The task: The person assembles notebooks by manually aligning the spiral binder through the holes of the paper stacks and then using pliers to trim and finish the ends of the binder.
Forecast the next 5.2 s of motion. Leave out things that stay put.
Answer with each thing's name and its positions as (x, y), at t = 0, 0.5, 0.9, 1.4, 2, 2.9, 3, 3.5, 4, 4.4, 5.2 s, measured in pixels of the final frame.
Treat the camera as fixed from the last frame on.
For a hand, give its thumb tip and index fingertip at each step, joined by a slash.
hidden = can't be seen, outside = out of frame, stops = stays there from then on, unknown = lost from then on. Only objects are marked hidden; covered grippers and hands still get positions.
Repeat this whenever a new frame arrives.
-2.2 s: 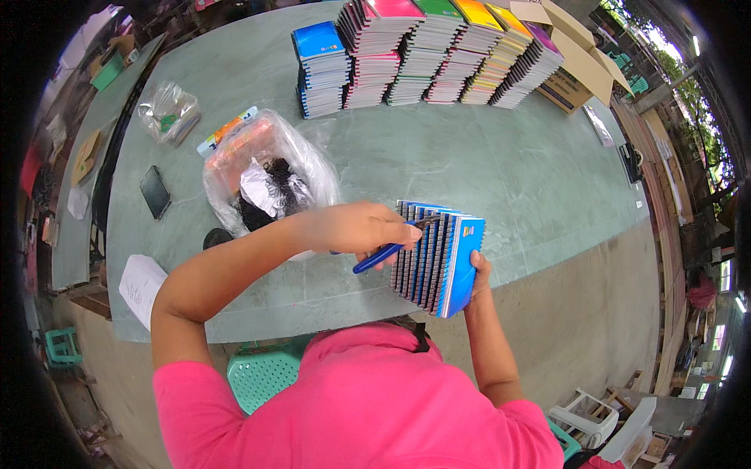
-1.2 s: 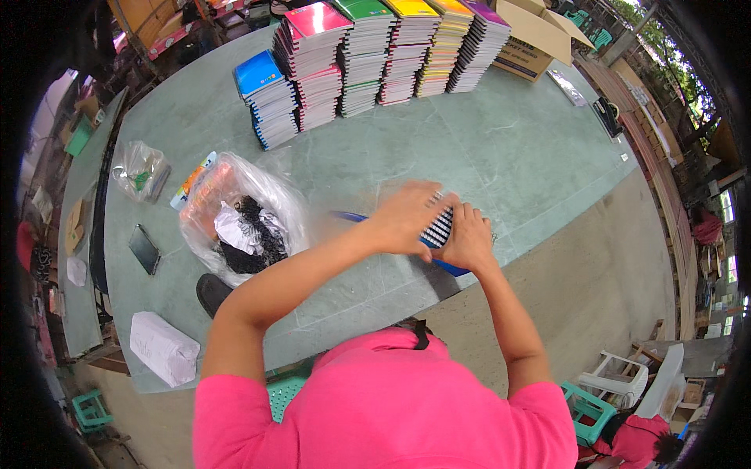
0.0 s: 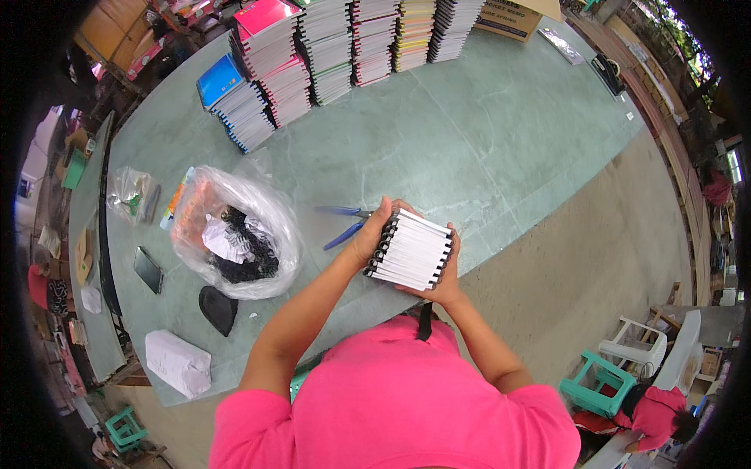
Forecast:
stack of blue spiral notebooks: (411, 250) (427, 251) (447, 218) (329, 226) (298, 249) (300, 246) (303, 240) (313, 223) (310, 247) stops
blue-handled cutting pliers: (349, 223) (346, 234) (364, 235) (232, 259) (214, 273) (223, 262) (216, 263) (281, 314) (221, 265) (221, 262) (232, 256)
left hand: (384, 196)/(415, 217) (383, 223)/(381, 211) (345, 252)/(355, 228) (233, 278)/(222, 256) (208, 285)/(199, 267) (216, 270)/(209, 255) (213, 276)/(204, 262) (281, 327)/(272, 311) (225, 278)/(212, 255) (216, 270)/(207, 252) (222, 271)/(218, 254)
right hand: (398, 289)/(449, 226) (457, 259)/(425, 246) (491, 220)/(436, 197) (357, 197)/(324, 206) (306, 214)/(285, 225) (310, 207)/(289, 223) (316, 206)/(294, 216) (329, 187)/(303, 198) (319, 211)/(298, 223) stops

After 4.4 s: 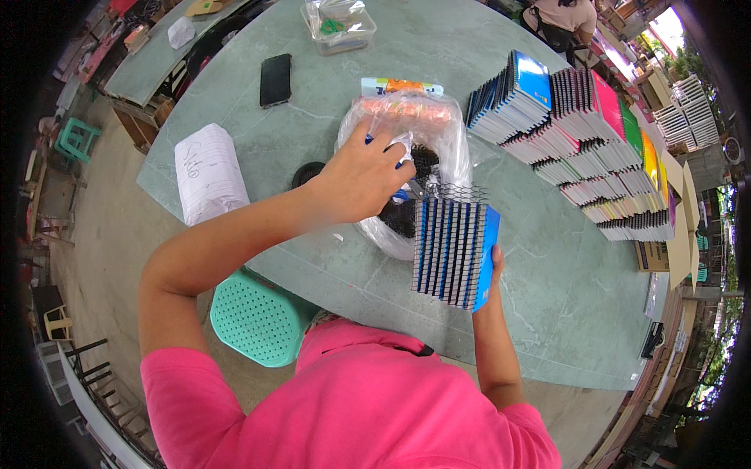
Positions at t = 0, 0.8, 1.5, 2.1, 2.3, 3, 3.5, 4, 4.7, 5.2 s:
stack of blue spiral notebooks: (455, 251) (452, 252) (446, 247) (444, 248) (444, 248) (443, 246) (443, 248) (439, 247) (453, 260) (451, 278)
blue-handled cutting pliers: (402, 188) (406, 190) (409, 187) (412, 187) (418, 182) (424, 183) (422, 188) (433, 187) (433, 179) (466, 210)
left hand: (388, 186)/(405, 168) (382, 187)/(397, 173) (385, 183)/(396, 171) (390, 181)/(402, 172) (399, 175)/(412, 165) (401, 180)/(423, 163) (402, 186)/(412, 176) (408, 187)/(424, 174) (439, 211)/(440, 192) (467, 239)/(466, 221)

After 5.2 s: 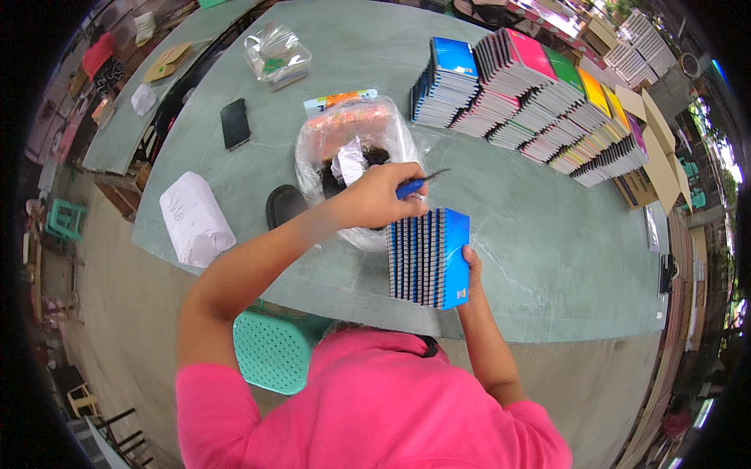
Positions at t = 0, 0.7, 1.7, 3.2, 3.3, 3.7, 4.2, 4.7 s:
stack of blue spiral notebooks: (428, 258) (458, 263) (479, 261) (501, 269) (500, 269) (503, 264) (501, 269) (494, 266)
blue-handled cutting pliers: (414, 185) (446, 201) (422, 230) (479, 256) (476, 258) (475, 254) (476, 258) (478, 231)
left hand: (423, 211)/(418, 196) (451, 220)/(447, 204) (433, 244)/(421, 232) (494, 242)/(478, 264) (494, 244)/(475, 263) (495, 239)/(476, 256) (491, 233)/(492, 262) (488, 240)/(465, 242)
right hand: (467, 247)/(431, 235) (499, 261)/(467, 240) (517, 268)/(484, 237) (534, 276)/(501, 239) (534, 277)/(501, 240) (534, 273)/(504, 239) (531, 276)/(497, 240) (531, 272)/(497, 240)

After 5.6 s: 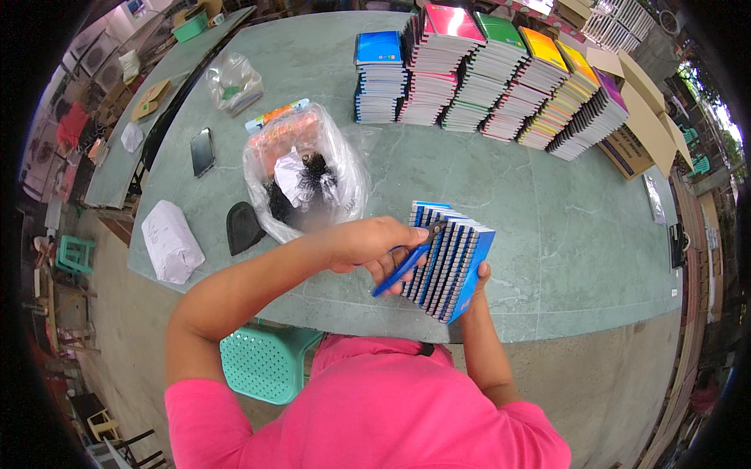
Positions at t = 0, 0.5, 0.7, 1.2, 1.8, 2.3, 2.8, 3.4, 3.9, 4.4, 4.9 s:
stack of blue spiral notebooks: (448, 261) (446, 259) (443, 261) (446, 263) (443, 263) (439, 258) (438, 256) (440, 258) (438, 257) stops
blue-handled cutting pliers: (407, 256) (409, 257) (415, 236) (406, 261) (401, 254) (398, 253) (402, 252) (404, 253) (401, 250) (401, 257) (417, 227)
left hand: (426, 238)/(412, 259) (426, 231)/(419, 266) (423, 243)/(405, 253) (428, 238)/(426, 275) (416, 227)/(424, 259) (416, 235)/(412, 257) (421, 232)/(415, 256) (417, 224)/(426, 261) (419, 224)/(418, 259) (422, 235)/(408, 263) (416, 237)/(402, 245)
right hand: (485, 265)/(445, 234) (479, 263)/(441, 236) (477, 262)/(440, 236) (480, 268)/(437, 237) (478, 262)/(431, 238) (478, 258)/(436, 232) (477, 255)/(433, 231) (476, 257)/(431, 232) (474, 255)/(429, 235) (467, 257)/(428, 232) (475, 253)/(437, 228)

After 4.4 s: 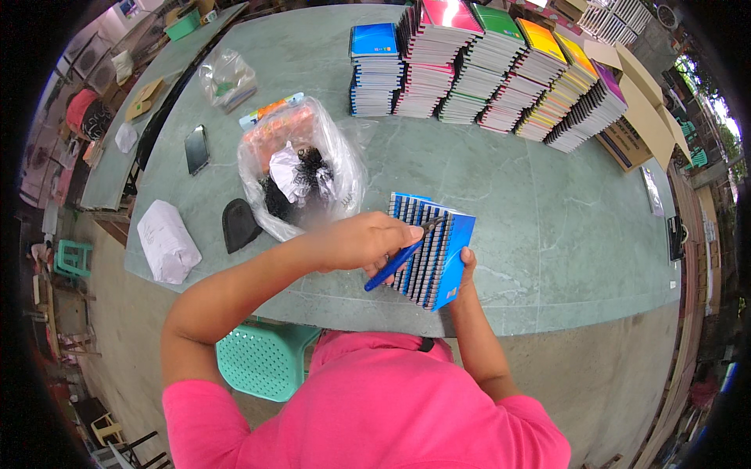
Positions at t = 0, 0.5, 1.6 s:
stack of blue spiral notebooks: (432, 251) (436, 247) (467, 247)
blue-handled cutting pliers: (400, 252) (416, 221) (380, 267)
left hand: (421, 229)/(408, 257) (415, 232)/(402, 239) (394, 276)/(388, 250)
right hand: (467, 250)/(427, 226) (475, 246)/(436, 222) (486, 242)/(461, 227)

